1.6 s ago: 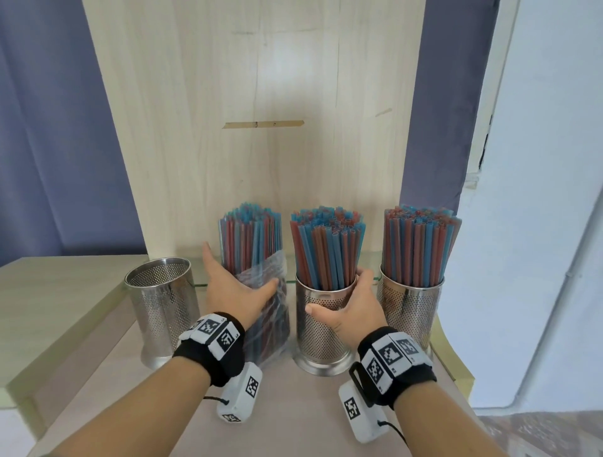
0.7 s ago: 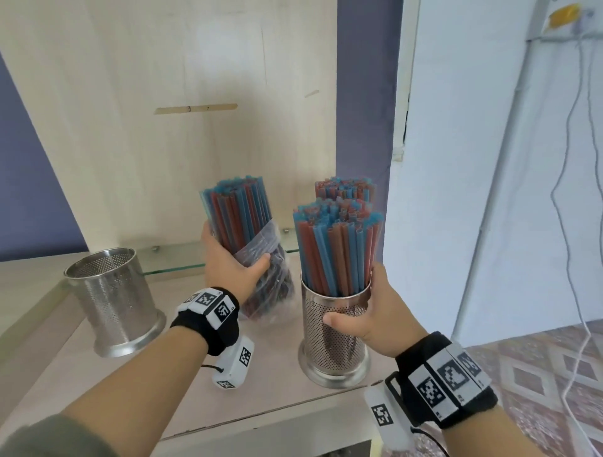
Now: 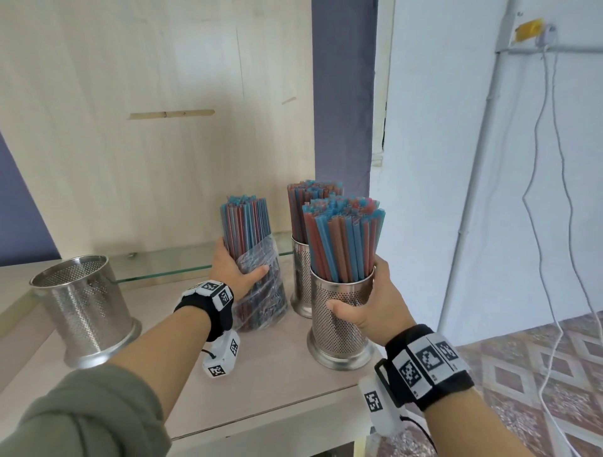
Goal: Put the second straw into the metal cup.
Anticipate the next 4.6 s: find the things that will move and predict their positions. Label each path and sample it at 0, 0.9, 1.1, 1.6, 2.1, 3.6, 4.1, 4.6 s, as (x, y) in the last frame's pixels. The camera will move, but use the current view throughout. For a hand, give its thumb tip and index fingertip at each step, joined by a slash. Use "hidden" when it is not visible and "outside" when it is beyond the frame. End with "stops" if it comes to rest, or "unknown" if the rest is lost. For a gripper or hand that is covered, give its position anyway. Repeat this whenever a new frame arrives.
clear plastic bag of straws: (253, 264) (245, 266) (243, 267) (241, 262) (249, 258) (227, 280) (229, 300) (216, 305)
left hand: (267, 265)/(233, 240) (240, 277)/(225, 244) (222, 281)/(221, 251) (213, 274)/(232, 252) (167, 252)/(166, 232) (213, 297)/(199, 277) (239, 321)/(226, 280) (210, 308)/(192, 248)
right hand: (328, 304)/(357, 255) (248, 344)/(266, 312) (232, 291)/(266, 245) (218, 283)/(271, 233) (224, 271)/(277, 231) (249, 272)/(247, 279) (238, 300)/(241, 290) (220, 310)/(246, 260)

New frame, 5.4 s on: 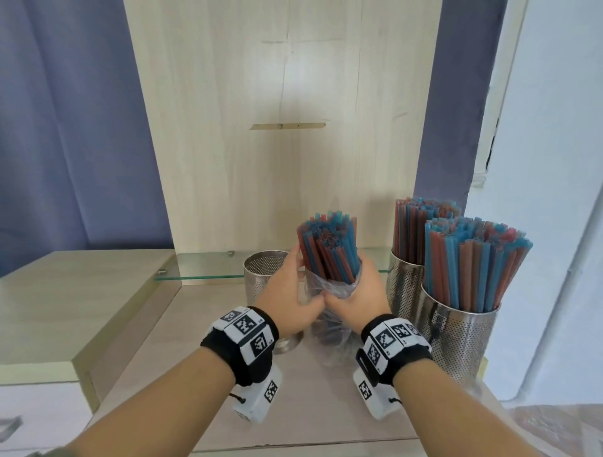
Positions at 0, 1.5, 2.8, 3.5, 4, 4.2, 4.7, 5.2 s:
small bunch of blue and red straws: hidden hidden hidden (308, 241) (307, 218) (295, 204) (233, 187) (244, 243)
left hand: (324, 293)/(311, 239) (350, 247)/(324, 194) (296, 291)/(270, 231) (316, 225)/(319, 224) (314, 169)/(312, 181) (296, 137)/(298, 142) (226, 119)/(228, 130) (254, 209)/(255, 224)
right hand: (318, 293)/(335, 261) (314, 296)/(358, 245) (313, 303)/(346, 266) stops

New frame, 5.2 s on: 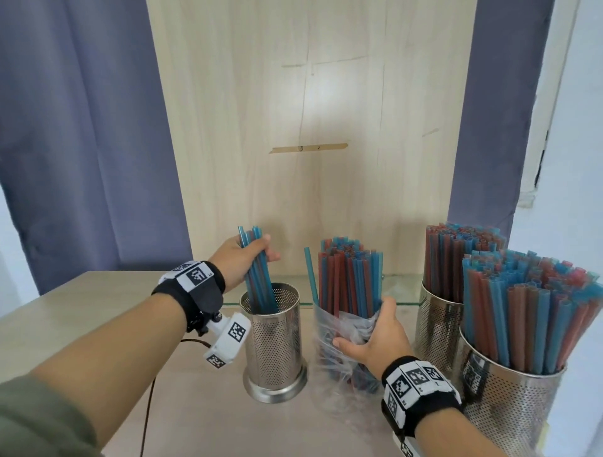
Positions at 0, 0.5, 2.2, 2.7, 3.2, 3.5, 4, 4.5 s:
perforated metal cup: (273, 343) (273, 343) (273, 343) (273, 343) (274, 342) (275, 342) (276, 342) (314, 338)
clear plastic bag of straws: (348, 316) (349, 317) (335, 373) (351, 403) (290, 386) (260, 383) (211, 341) (222, 331)
small bunch of blue and red straws: (258, 273) (275, 276) (266, 293) (266, 293) (266, 267) (263, 268) (273, 282) (313, 278)
left hand: (271, 236)/(271, 252) (275, 265)/(275, 268) (347, 386)/(341, 343) (376, 429)/(350, 310) (315, 399)/(236, 289) (283, 395)/(254, 305) (236, 343)/(171, 278) (233, 334)/(200, 289)
right hand: (334, 341)/(373, 298) (336, 341)/(373, 298) (372, 343)/(349, 338) unknown

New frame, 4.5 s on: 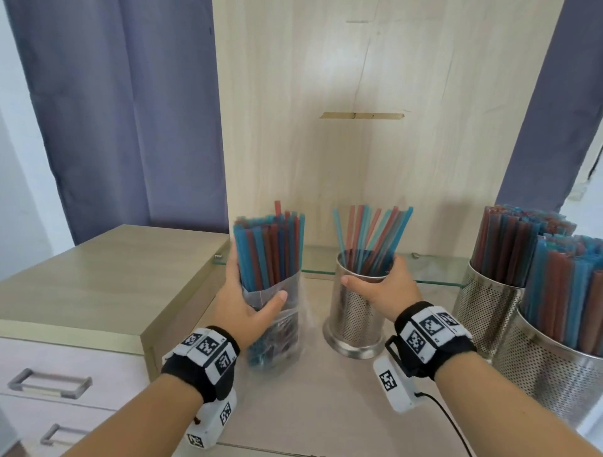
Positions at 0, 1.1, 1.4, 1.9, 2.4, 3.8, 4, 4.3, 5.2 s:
perforated metal cup: (359, 306) (362, 310) (365, 320) (371, 321) stops
clear plastic bag of straws: (271, 290) (281, 296) (283, 294) (289, 298) (290, 299) (305, 295) stops
small bunch of blue and red straws: (369, 247) (386, 243) (383, 241) (387, 246) stops
bunch of blue and red straws: hidden hidden hidden hidden (311, 256) (345, 239) (347, 229) (357, 216) (404, 190)
left hand: (283, 294)/(251, 248) (298, 307)/(251, 243) (298, 304)/(257, 247) (303, 309)/(263, 250) (304, 312)/(260, 250) (330, 304)/(286, 247) (328, 305)/(286, 248) (327, 304)/(288, 248) (322, 300)/(283, 249)
right hand: (342, 278)/(376, 255) (360, 270)/(357, 271) (340, 276)/(347, 260) (297, 251)/(307, 234) (288, 257)/(294, 246) (337, 206)/(334, 215) (343, 192)/(339, 204) (355, 175)/(350, 180) (399, 126)/(402, 128)

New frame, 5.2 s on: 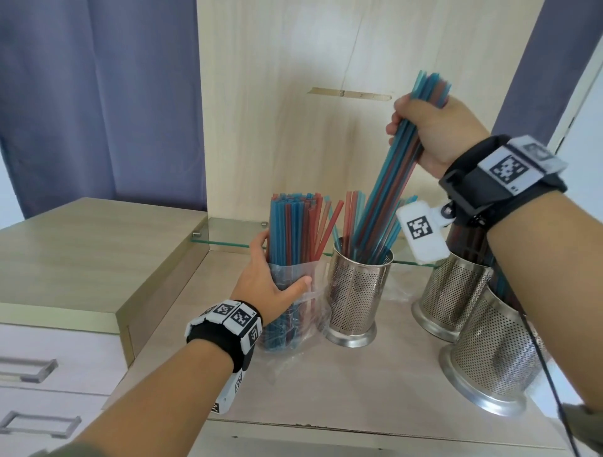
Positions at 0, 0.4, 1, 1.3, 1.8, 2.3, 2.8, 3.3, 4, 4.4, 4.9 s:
clear plastic bag of straws: (293, 270) (293, 272) (295, 271) (294, 271) (294, 270) (295, 270) (296, 270) (295, 270) (286, 263) (288, 256) (289, 247)
bunch of blue and red straws: (396, 170) (369, 216) (367, 232) (367, 232) (366, 230) (365, 224) (370, 228) (372, 229) (368, 227) stops
left hand: (308, 278)/(269, 226) (308, 276)/(269, 226) (308, 277)/(270, 225) (307, 277)/(269, 225) (307, 276)/(269, 226) (307, 275)/(268, 226) (307, 275)/(267, 227) (307, 275)/(268, 227) (293, 264)/(257, 225) (287, 249)/(259, 222) (290, 241)/(259, 222)
right hand: (394, 105)/(398, 106) (353, 187)/(355, 188) (363, 187)/(386, 138) (357, 220)/(419, 182) (368, 222)/(377, 215) (336, 242)/(404, 197) (367, 215)/(369, 215) (354, 274)/(378, 239) (342, 285)/(373, 240) stops

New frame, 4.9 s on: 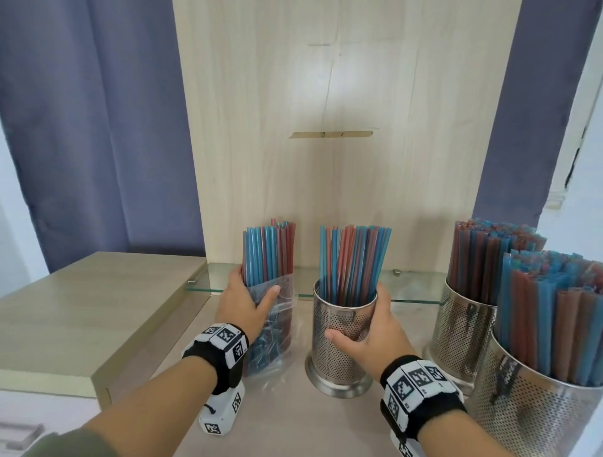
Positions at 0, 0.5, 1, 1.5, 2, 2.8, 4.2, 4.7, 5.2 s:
bunch of mostly blue straws: hidden (256, 264) (248, 263) (228, 235) (231, 231) (232, 257) (268, 345) (279, 183) (320, 242)
left hand: (277, 286)/(247, 267) (272, 257)/(254, 267) (260, 251)/(254, 260) (227, 190)/(229, 205) (234, 195)/(240, 208) (247, 234)/(239, 238) (290, 301)/(288, 314) (296, 140)/(288, 155) (338, 230)/(323, 224)

